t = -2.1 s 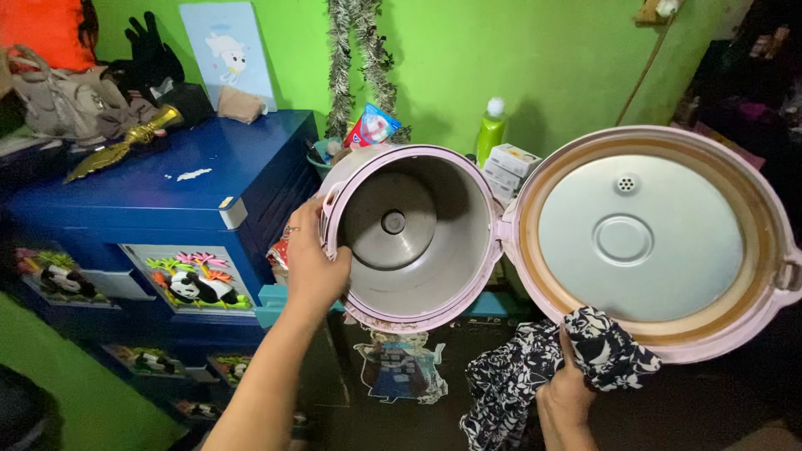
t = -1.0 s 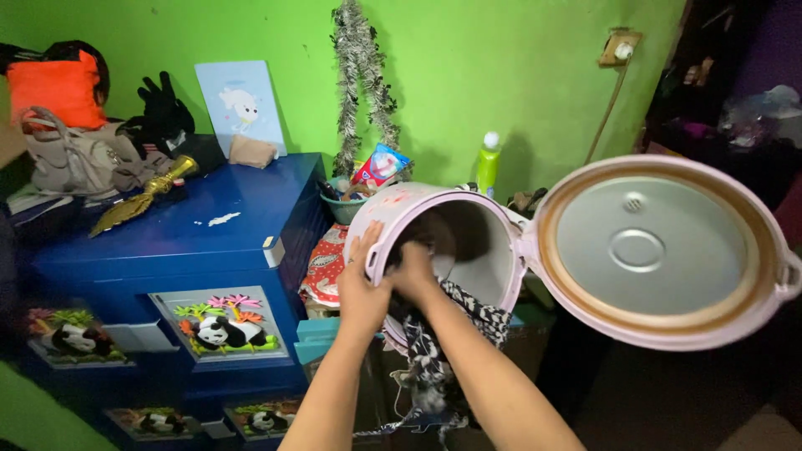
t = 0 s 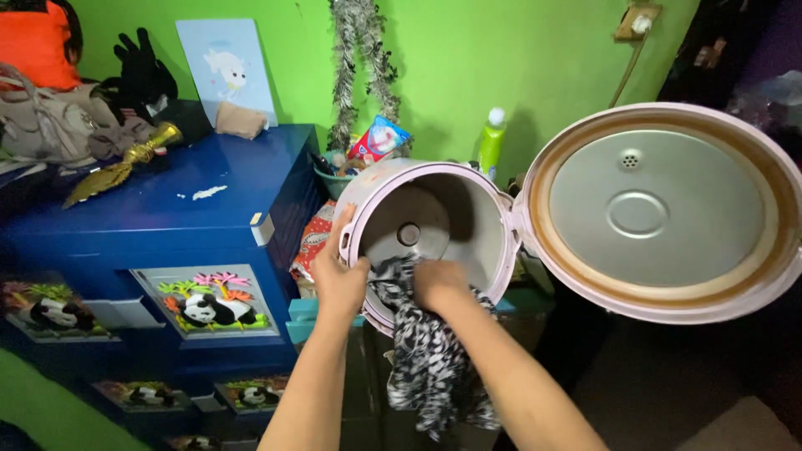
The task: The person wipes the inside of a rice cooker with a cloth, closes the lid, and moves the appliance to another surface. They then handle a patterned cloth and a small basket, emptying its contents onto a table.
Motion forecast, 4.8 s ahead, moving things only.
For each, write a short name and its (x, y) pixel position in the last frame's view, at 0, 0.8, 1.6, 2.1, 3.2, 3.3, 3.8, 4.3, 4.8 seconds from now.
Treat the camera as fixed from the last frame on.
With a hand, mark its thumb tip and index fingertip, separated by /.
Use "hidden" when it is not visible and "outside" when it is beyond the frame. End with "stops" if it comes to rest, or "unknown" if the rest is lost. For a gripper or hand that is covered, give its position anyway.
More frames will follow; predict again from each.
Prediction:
pink rice cooker: (429, 244) (418, 246) (420, 249) (407, 250) (405, 242) stops
black and white patterned cloth: (429, 345) (457, 329) (426, 336) (528, 336) (441, 365) (457, 385) (431, 390) (362, 385) (438, 315)
left hand: (358, 267)/(350, 210) (348, 264)/(337, 211) (352, 270)/(344, 211) (347, 264)/(335, 217) (345, 266)/(330, 221) (346, 268)/(331, 223) (344, 266)/(323, 216) (341, 268)/(320, 219) (348, 266)/(326, 215)
right hand: (423, 275)/(425, 282) (403, 285)/(403, 280) (392, 301)/(404, 289) (523, 220)/(501, 194) (453, 363)/(444, 321) (461, 339)/(462, 315) (442, 359)/(460, 312) (375, 341)/(365, 309) (407, 194)/(405, 159)

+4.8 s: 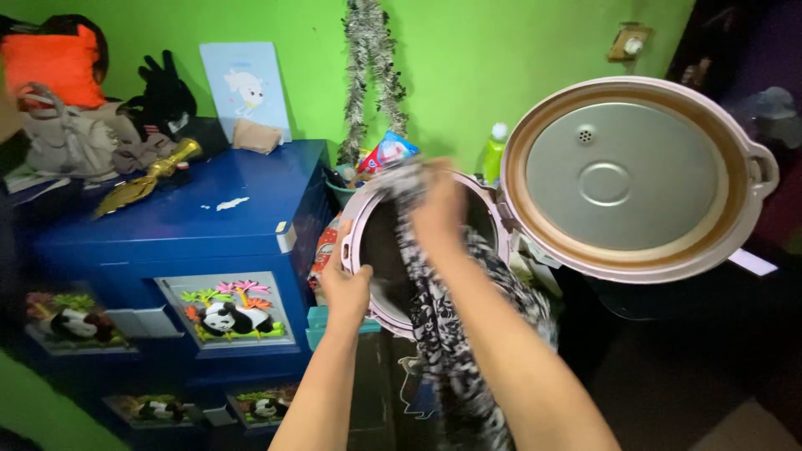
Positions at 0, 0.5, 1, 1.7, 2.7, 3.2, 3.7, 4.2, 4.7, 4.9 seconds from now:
pink rice cooker: (420, 251) (412, 248) (418, 255) (419, 244) (414, 244) (414, 241) (412, 240) (398, 227) (386, 230) (389, 232)
black and white patterned cloth: (457, 319) (473, 290) (533, 323) (411, 407) (476, 377) (460, 389) (628, 338) (503, 353) (449, 333) (466, 327)
left hand: (369, 272)/(349, 224) (360, 272)/(343, 223) (363, 271)/(345, 226) (360, 267)/(344, 221) (360, 267)/(342, 225) (360, 264)/(341, 224) (354, 264)/(340, 216) (344, 236)/(329, 226) (314, 218)/(315, 215) (305, 212)/(319, 219)
right hand: (426, 204)/(425, 171) (532, 158)/(521, 146) (542, 224)/(519, 210) (407, 328)/(401, 309) (503, 296)/(497, 295) (469, 346)/(470, 341) (626, 237)/(650, 219) (465, 261)/(490, 213) (437, 232)/(412, 209) (439, 253)/(412, 203)

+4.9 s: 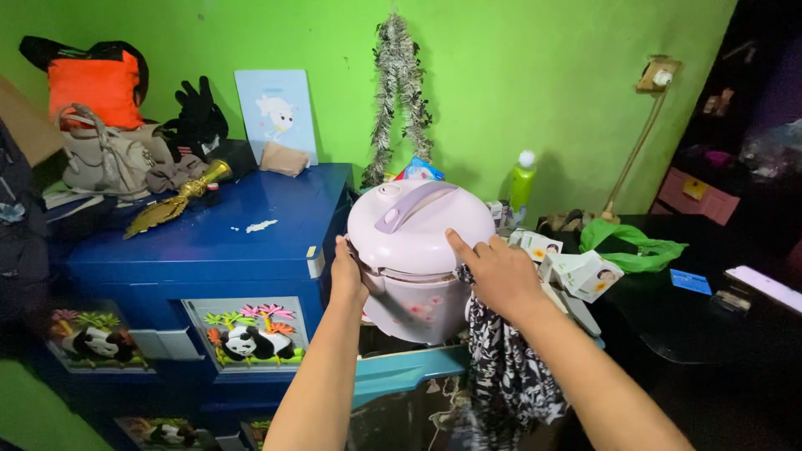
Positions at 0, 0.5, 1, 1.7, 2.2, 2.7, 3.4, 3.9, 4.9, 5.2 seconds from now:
black and white patterned cloth: (504, 363) (508, 321) (502, 351) (491, 365) (530, 376) (668, 312) (639, 325) stops
grey power cord: hidden hidden hidden hidden hidden hidden hidden hidden (642, 130) (666, 115)
dark fridge door with teal trim: (420, 407) (420, 407) (420, 407) (408, 412) (456, 359) stops
left hand: (338, 238)/(350, 244) (376, 221)/(355, 212) (382, 221)/(355, 215) (364, 401)/(337, 330) (379, 353)/(347, 308) (426, 277)/(389, 254) (552, 272)/(558, 242) (557, 245)/(557, 218) (539, 219)/(535, 200) (572, 167)/(556, 148)
right hand: (477, 285)/(451, 233) (504, 230)/(492, 184) (479, 275)/(471, 216) (482, 277)/(464, 215) (535, 311)/(528, 251) (718, 201)/(741, 195) (622, 236)/(621, 221) (583, 224)/(594, 212) (670, 81)/(673, 71) (709, 61)/(703, 38)

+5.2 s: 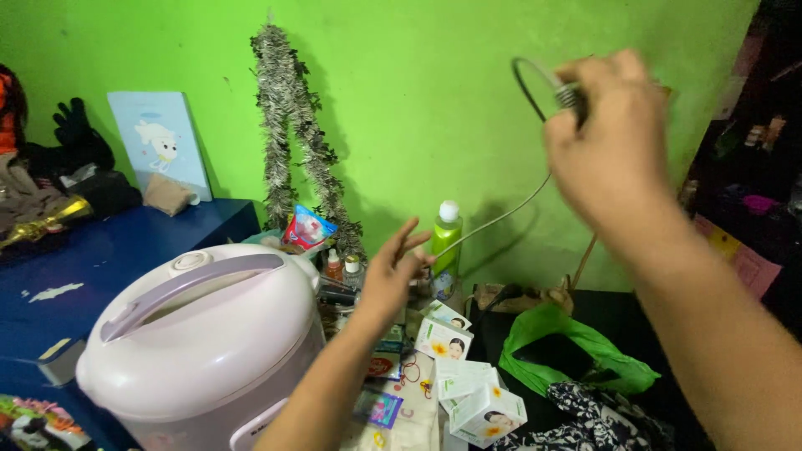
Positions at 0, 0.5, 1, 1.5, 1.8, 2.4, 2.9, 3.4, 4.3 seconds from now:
pink rice cooker: (203, 351) (203, 351) (203, 351) (236, 352) (226, 354) (153, 376) outside outside hidden
grey power cord: (533, 194) (361, 93) (99, 177) (65, 290) (70, 303) outside outside hidden hidden
left hand: (420, 251)/(413, 218) (191, 182)/(196, 143) outside outside/(5, 427) (40, 447)/(80, 424) outside outside unknown
right hand: (571, 121)/(564, 83) (222, 298)/(210, 218) (288, 206)/(291, 149) (235, 279)/(213, 258) (222, 266)/(203, 267) (129, 299)/(107, 296) outside unknown

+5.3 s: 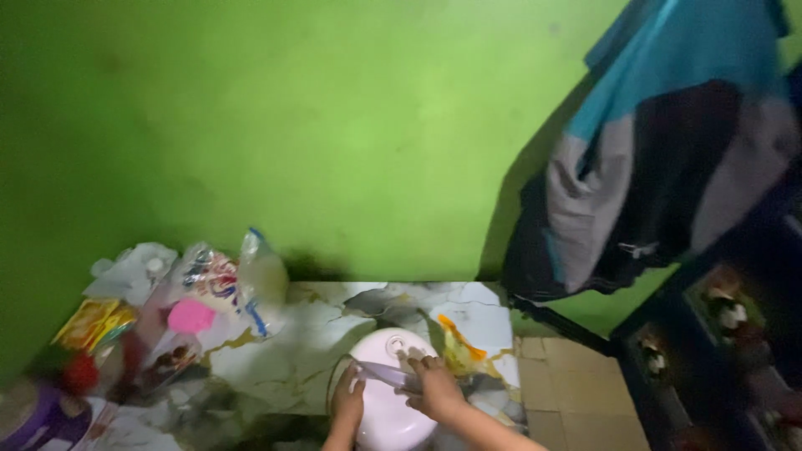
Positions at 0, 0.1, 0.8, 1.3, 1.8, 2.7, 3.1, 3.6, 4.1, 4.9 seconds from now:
left hand: (363, 377)/(356, 359) (383, 374)/(378, 354) outside outside outside unknown
right hand: (406, 404)/(408, 358) (424, 402)/(427, 359) outside outside unknown

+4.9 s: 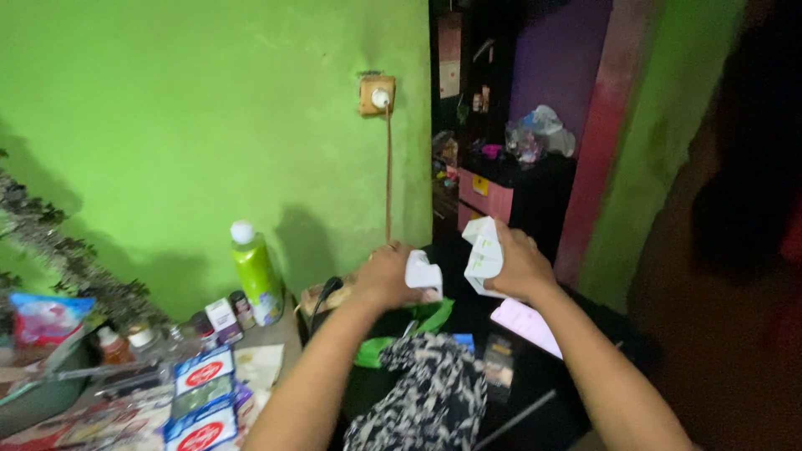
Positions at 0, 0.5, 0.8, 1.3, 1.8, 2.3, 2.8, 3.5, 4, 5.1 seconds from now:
bunch of white cosmetic boxes: (484, 256) (492, 248) (490, 258) (495, 271) (495, 271) hidden hidden hidden hidden hidden
pair of white cosmetic boxes: (424, 276) (472, 290) (472, 287) (474, 295) (474, 295) hidden hidden hidden hidden hidden
thin dark stick: (63, 442) (63, 442) (63, 442) (63, 442) (63, 442) (63, 442) outside outside hidden hidden
slim silver makeup brush: (107, 371) (107, 371) (107, 371) (107, 371) (107, 371) (107, 371) (107, 371) (94, 360) (86, 352) (75, 345)
left hand: (423, 298)/(411, 256) (467, 306)/(469, 269) (467, 304)/(470, 263) (429, 297)/(428, 265) (242, 385)/(253, 352) outside outside outside outside outside
right hand: (484, 287)/(500, 222) (490, 278)/(484, 223) (479, 283)/(474, 248) (453, 273)/(442, 244) (316, 384)/(290, 352) outside outside outside (127, 363)/(103, 357) (152, 392)/(161, 396)

